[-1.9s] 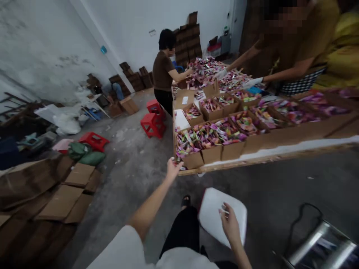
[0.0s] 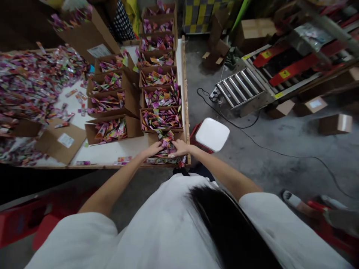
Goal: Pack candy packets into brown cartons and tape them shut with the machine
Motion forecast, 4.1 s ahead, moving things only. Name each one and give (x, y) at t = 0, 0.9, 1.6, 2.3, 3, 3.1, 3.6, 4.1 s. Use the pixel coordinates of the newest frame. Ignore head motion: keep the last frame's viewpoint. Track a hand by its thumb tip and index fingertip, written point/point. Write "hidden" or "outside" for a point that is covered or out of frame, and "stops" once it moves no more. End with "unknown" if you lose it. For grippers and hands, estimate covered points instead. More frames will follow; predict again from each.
left hand: (166, 147)/(164, 148) (158, 156)/(157, 154) (164, 150)/(166, 151) (160, 144)/(161, 143) (166, 143)/(170, 138) (166, 144)/(170, 138) (148, 136)/(143, 133) (162, 139)/(165, 140)
right hand: (170, 158)/(171, 143) (170, 162)/(170, 145) (167, 158)/(169, 148) (171, 145)/(171, 133) (172, 142)/(168, 136) (170, 142)/(166, 136) (170, 144)/(167, 138) (169, 144)/(166, 139)

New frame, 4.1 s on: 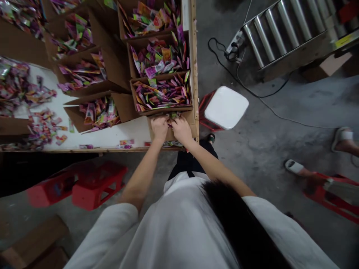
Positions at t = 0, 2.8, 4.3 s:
brown carton of candy packets: (171, 129) (308, 10) hidden
left hand: (164, 121)/(167, 121) (296, 7)/(284, 9) (128, 107)/(116, 108)
right hand: (173, 127)/(169, 121) outside (186, 119)/(170, 103)

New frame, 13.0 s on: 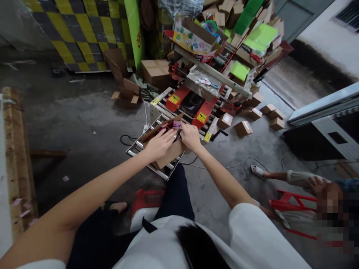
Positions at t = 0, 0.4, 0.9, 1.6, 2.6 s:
brown carton of candy packets: (165, 143) (166, 138) (167, 141) (177, 147) (182, 140)
left hand: (170, 144)/(176, 138) (167, 141)/(167, 142) (165, 115)/(163, 119) (170, 146)/(166, 135) unknown
right hand: (180, 130)/(180, 130) (174, 129)/(175, 128) (172, 130)/(170, 129) (179, 136)/(180, 126) (169, 162)/(174, 140)

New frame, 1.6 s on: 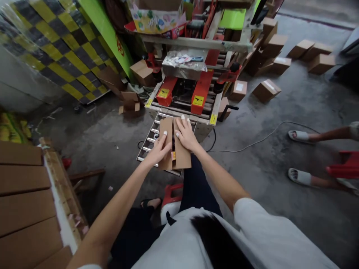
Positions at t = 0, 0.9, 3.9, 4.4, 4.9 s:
brown carton of candy packets: (174, 143) (176, 135) hidden hidden hidden
brown carton of candy packets: hidden hidden hidden outside (166, 142)
right hand: (175, 131)/(174, 120) (173, 159)/(171, 137) outside (133, 263)/(104, 218) (181, 127)/(173, 118)

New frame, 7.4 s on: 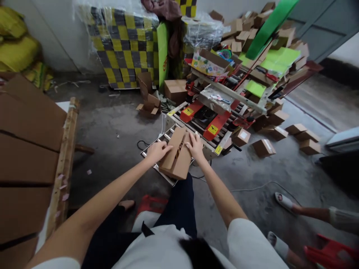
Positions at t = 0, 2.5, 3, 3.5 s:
brown carton of candy packets: hidden hidden (139, 168) (168, 149)

